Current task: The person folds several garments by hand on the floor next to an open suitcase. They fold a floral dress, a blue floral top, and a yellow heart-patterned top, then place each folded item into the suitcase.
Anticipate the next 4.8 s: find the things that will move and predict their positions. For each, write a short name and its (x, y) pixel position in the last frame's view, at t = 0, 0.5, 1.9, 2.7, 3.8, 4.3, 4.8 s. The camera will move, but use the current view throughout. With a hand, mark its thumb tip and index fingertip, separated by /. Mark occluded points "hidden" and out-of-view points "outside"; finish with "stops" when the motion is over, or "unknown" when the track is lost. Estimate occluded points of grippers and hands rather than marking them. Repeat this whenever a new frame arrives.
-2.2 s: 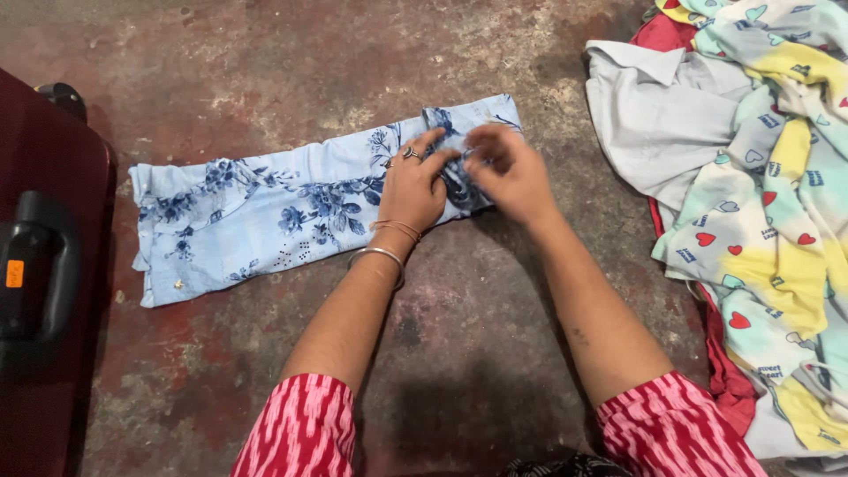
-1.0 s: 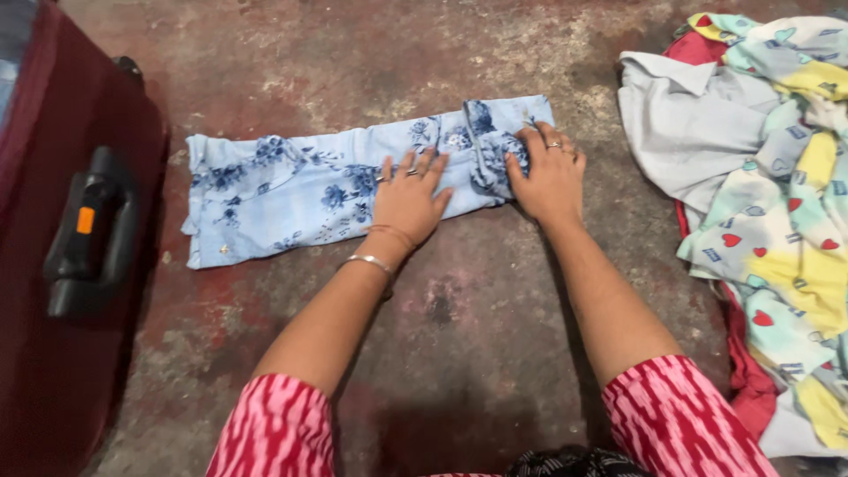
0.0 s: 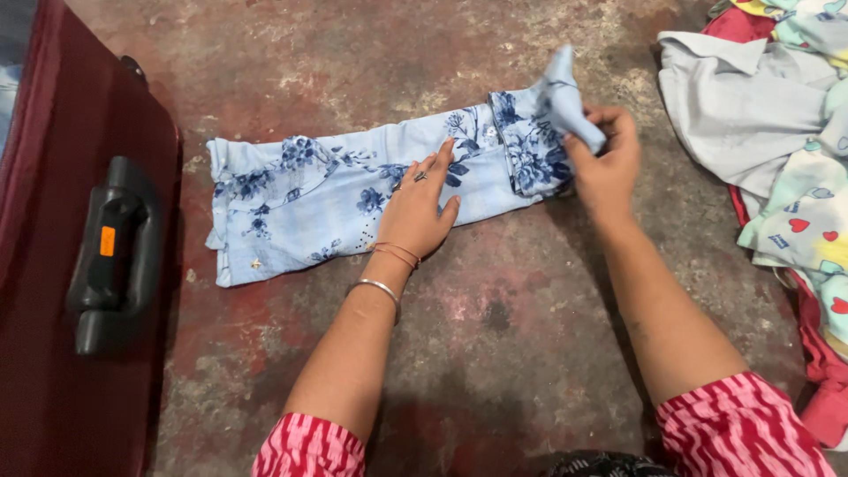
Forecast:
light blue floral top: (395, 186) (363, 195) (368, 194) (507, 159) (428, 170) stops
left hand: (456, 201)/(447, 139) (413, 167)/(390, 125) (455, 182)/(424, 133) (385, 155)/(406, 134) (390, 167)/(372, 128) (394, 171)/(363, 133) (432, 172)/(412, 129)
right hand: (571, 138)/(589, 123) (447, 213)/(429, 180) (498, 163)/(506, 150) (603, 120)/(644, 94) (463, 172)/(477, 139) (448, 182)/(446, 139) (443, 189)/(438, 145)

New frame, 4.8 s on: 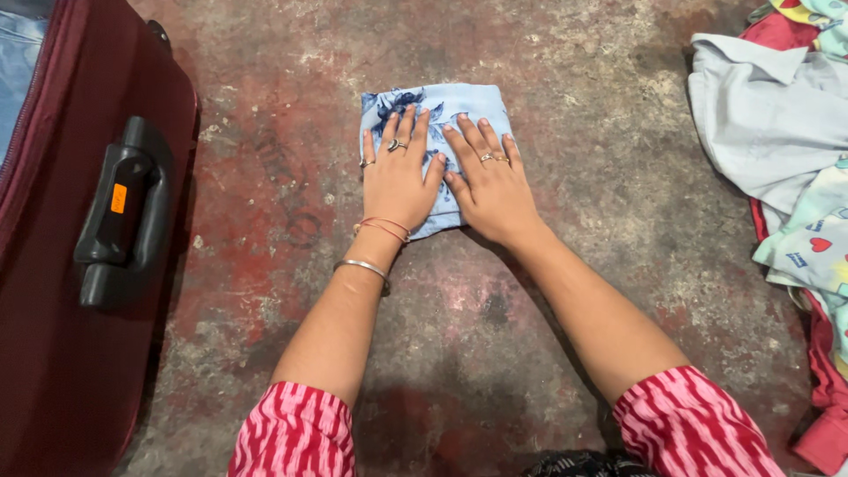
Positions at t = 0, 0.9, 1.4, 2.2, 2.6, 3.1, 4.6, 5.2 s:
light blue floral top: (437, 154) (436, 178) (427, 157) (415, 194) (416, 191) (436, 202) outside outside
left hand: (440, 158)/(424, 111) (417, 166)/(370, 176) (423, 157)/(394, 122) (444, 210)/(431, 169) (366, 191)/(328, 171) (396, 212)/(351, 199) outside outside
right hand: (449, 176)/(448, 130) (448, 201)/(454, 154) (453, 209)/(460, 161) (442, 201)/(441, 161) (489, 170)/(501, 152) (497, 181)/(522, 170) outside (0, 264)/outside

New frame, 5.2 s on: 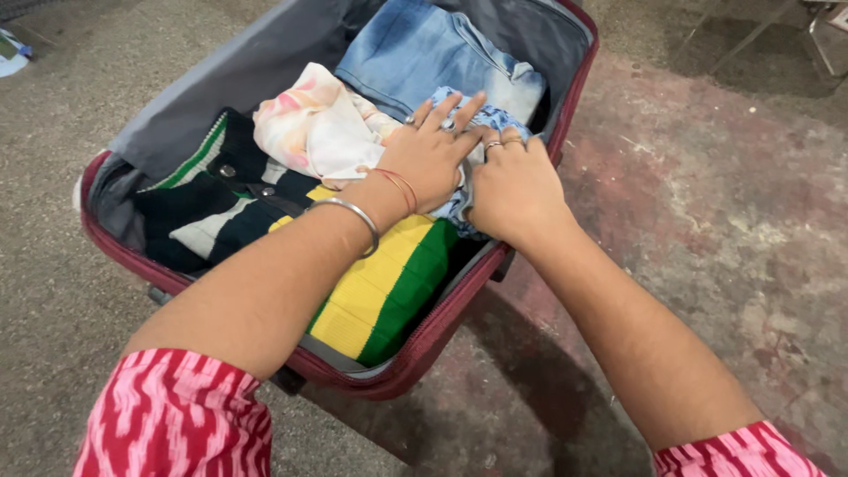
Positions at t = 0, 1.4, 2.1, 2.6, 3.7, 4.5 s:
light blue floral top: (477, 148) (565, 173) stops
left hand: (459, 162)/(474, 126) outside outside outside outside (691, 256)/(662, 240)
right hand: (474, 206)/(486, 176) outside outside outside outside (839, 423)/outside

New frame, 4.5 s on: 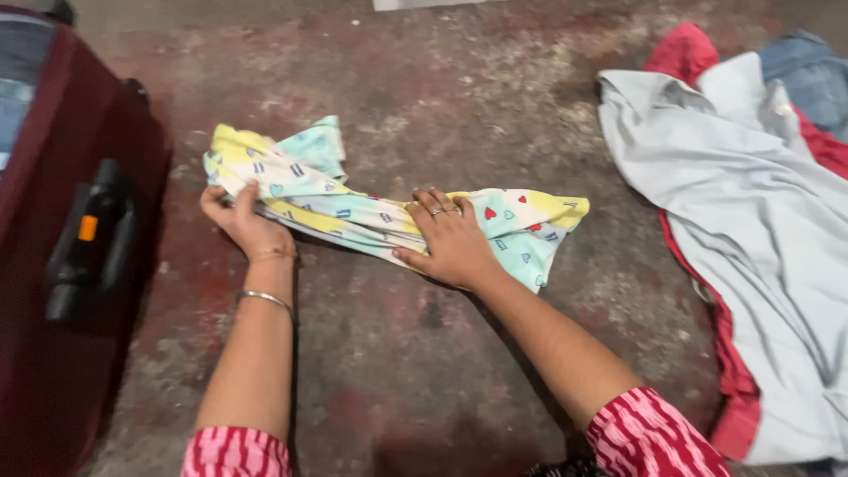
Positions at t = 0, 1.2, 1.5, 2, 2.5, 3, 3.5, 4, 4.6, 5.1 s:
yellow heart-patterned top: (391, 223) (391, 180) (386, 188) (370, 177) (391, 189) (376, 194) (366, 201) (372, 182) (331, 133) (379, 175)
left hand: (253, 185)/(228, 183) (369, 225)/(364, 201) (319, 213)/(307, 192) (282, 188)/(217, 168) (282, 185)/(227, 166) (358, 228)/(349, 182) (219, 186)/(204, 174) (211, 181)/(227, 179) (137, 141)/(111, 131) (245, 213)/(244, 206)
right hand: (399, 252)/(414, 205) (378, 213)/(382, 201) (387, 228)/(388, 204) (447, 194)/(445, 170) (425, 188)/(441, 188) (375, 211)/(380, 206) (435, 219)/(438, 192) (515, 169)/(516, 160) (521, 105)/(519, 88) (503, 195)/(515, 175)

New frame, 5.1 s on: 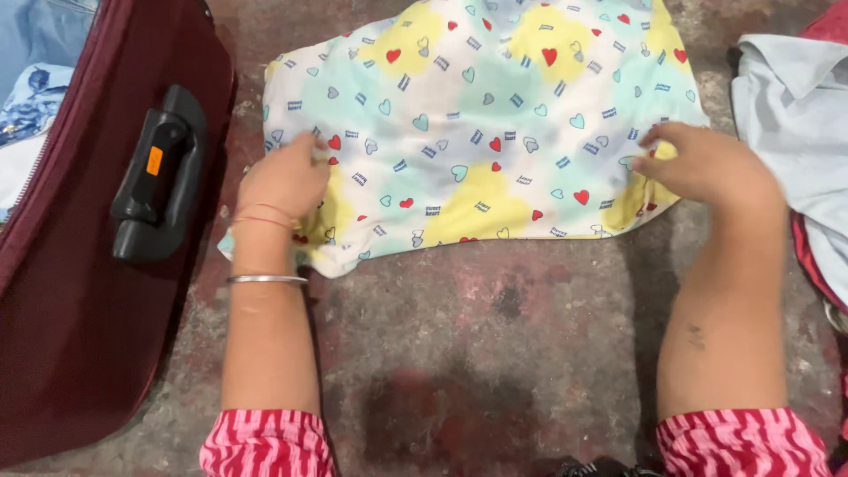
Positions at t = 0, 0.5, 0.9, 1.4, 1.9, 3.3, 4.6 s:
yellow heart-patterned top: (477, 133) (482, 122) (482, 122) (488, 132) (488, 119) (493, 116) (492, 78)
left hand: (327, 165)/(324, 156) (472, 189)/(469, 147) (472, 185)/(464, 144) (323, 173)/(292, 143) (480, 187)/(460, 146) (496, 233)/(491, 208) (345, 140)/(331, 105)
right hand: (626, 169)/(641, 145) (479, 178)/(484, 136) (478, 176)/(489, 132) (615, 162)/(653, 128) (526, 201)/(532, 156) (507, 179)/(517, 176) (707, 118)/(720, 104)

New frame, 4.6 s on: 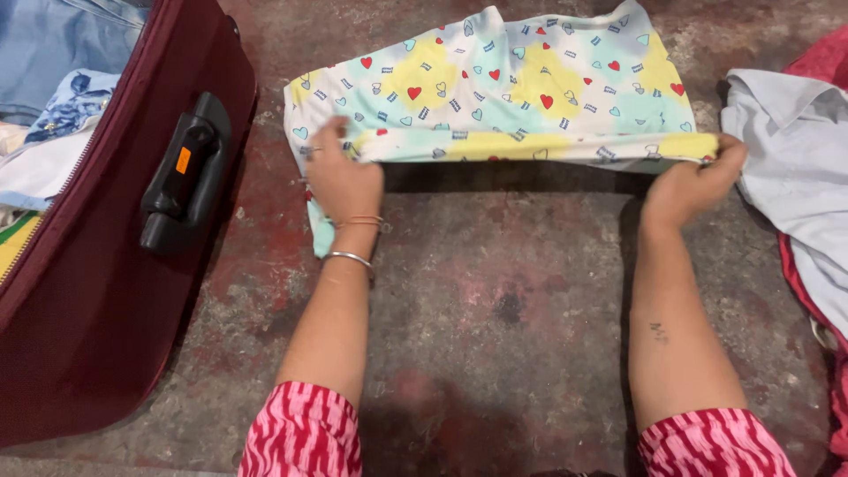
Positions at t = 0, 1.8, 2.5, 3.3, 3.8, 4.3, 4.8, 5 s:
yellow heart-patterned top: (497, 106) (447, 34) (503, 167) (514, 137) (503, 136) (487, 136) (484, 134) (491, 132)
left hand: (357, 155)/(347, 123) (240, 27)/(242, 10) (258, 255)/(282, 245) (483, 164)/(492, 151) (538, 182)/(540, 151) (563, 195)/(563, 155) stops
right hand: (696, 152)/(708, 139) (756, 29)/(757, 30) (747, 264)/(729, 253) (556, 180)/(566, 155) (663, 168)/(699, 142) (722, 189)/(754, 186) (768, 171)/(766, 160) (798, 174)/(826, 155)

